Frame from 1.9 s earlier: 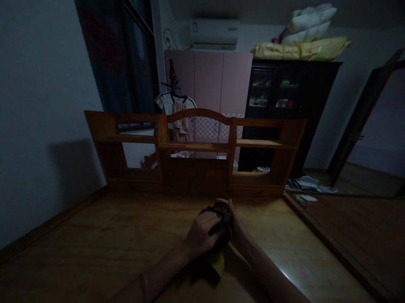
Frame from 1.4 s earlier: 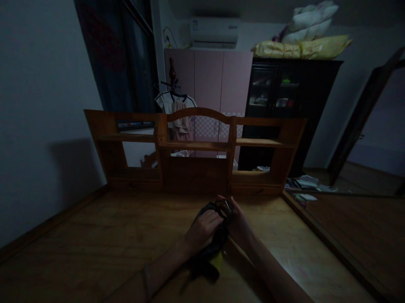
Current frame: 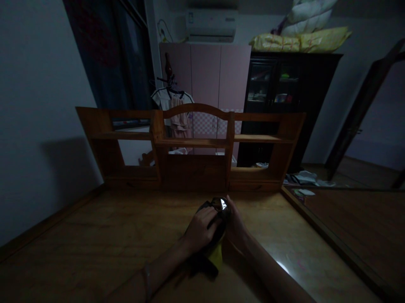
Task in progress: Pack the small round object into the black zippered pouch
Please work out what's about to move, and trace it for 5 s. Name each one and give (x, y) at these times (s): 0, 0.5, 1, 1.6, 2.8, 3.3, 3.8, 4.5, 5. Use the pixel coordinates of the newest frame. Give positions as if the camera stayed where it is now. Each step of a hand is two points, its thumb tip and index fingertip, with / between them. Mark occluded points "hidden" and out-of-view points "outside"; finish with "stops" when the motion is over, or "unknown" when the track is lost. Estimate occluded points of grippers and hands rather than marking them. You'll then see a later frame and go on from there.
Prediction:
left hand: (219, 221)/(223, 216) (214, 219)/(222, 213) (213, 217)/(218, 210) (218, 220)/(221, 214) (219, 215)/(223, 212) (222, 222)/(222, 215) stops

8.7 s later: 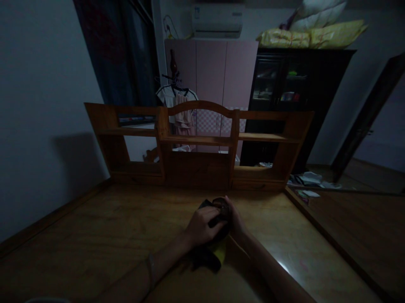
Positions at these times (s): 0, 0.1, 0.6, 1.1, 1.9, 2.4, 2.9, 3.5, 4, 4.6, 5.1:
black and yellow cloth pouch: (212, 245) (212, 245) (212, 241) (210, 240) (209, 239) (210, 243) (211, 242) (210, 240) (208, 238) (205, 237) (210, 243)
left hand: (225, 224)/(225, 217) (225, 222)/(225, 216) (223, 216)/(224, 216) (219, 209)/(219, 215) (217, 210)/(220, 208) (224, 226)/(225, 219) (224, 221)/(226, 217) (221, 212)/(221, 217) (212, 204)/(216, 206) (211, 204)/(215, 208) (221, 211)/(222, 207)
right hand: (227, 197)/(218, 203) (228, 197)/(218, 202) (228, 199)/(222, 199) (225, 203)/(221, 196) (223, 207)/(218, 198) (228, 197)/(216, 200) (228, 198)/(218, 198) (224, 204)/(218, 198) (220, 210)/(217, 197) (220, 210)/(215, 196) (225, 202)/(221, 192)

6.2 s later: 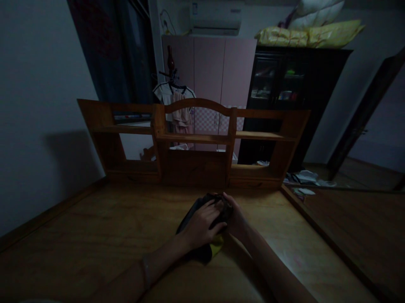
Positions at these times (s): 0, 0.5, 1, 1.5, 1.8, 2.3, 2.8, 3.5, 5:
left hand: (224, 226)/(229, 208) (223, 221)/(226, 215) (220, 213)/(218, 225) (227, 226)/(224, 214) (228, 227)/(228, 206) (226, 225)/(228, 209) (226, 215)/(226, 214) (219, 205)/(224, 207) (221, 207)/(229, 205)
right hand: (225, 194)/(218, 194) (225, 195)/(218, 198) (221, 198)/(217, 209) (225, 194)/(221, 203) (231, 192)/(223, 195) (230, 192)/(220, 195) (228, 195)/(223, 192) (231, 195)/(224, 194) (231, 196)/(226, 198)

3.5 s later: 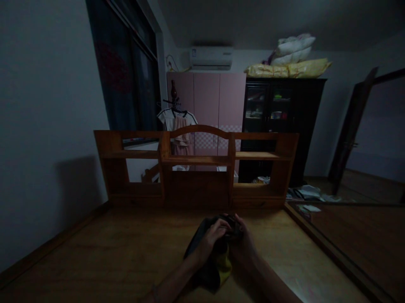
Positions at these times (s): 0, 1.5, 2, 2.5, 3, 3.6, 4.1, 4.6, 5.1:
small round shiny dark object: (234, 227) (236, 230) (233, 230) (235, 229) (233, 232) (233, 233) (231, 233) stops
left hand: (225, 229)/(230, 231) (227, 231)/(235, 228) (229, 236)/(234, 234) (232, 244)/(235, 230) (222, 227)/(232, 234) (222, 231)/(233, 230) (219, 226)/(223, 219) (218, 229)/(221, 221) (219, 230)/(223, 221)
right hand: (236, 217)/(229, 216) (236, 218)/(231, 221) (234, 219)/(230, 222) (236, 218)/(232, 220) (234, 219)/(230, 223) (232, 219)/(229, 220) (229, 221)/(224, 222) stops

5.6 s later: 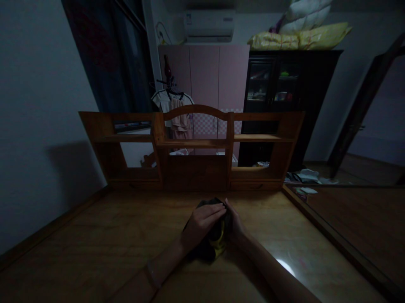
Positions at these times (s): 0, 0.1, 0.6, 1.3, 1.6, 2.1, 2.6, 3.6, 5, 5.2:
small round shiny dark object: (228, 217) (228, 217) (228, 216) (229, 215) (231, 210) (235, 210) (233, 209) stops
left hand: (218, 219)/(227, 212) (219, 221)/(229, 213) (218, 211)/(225, 204) (217, 210)/(220, 201) (215, 209)/(218, 203) (229, 224)/(234, 215) (228, 230)/(232, 220) (224, 222)/(230, 216) (223, 223)/(229, 210) (220, 223)/(229, 212)
right hand: (225, 201)/(217, 207) (226, 201)/(218, 207) (227, 201)/(221, 203) (231, 203)/(224, 200) (236, 199)/(227, 198) (235, 200)/(230, 203) (235, 200)/(229, 202) (235, 198)/(226, 196) stops

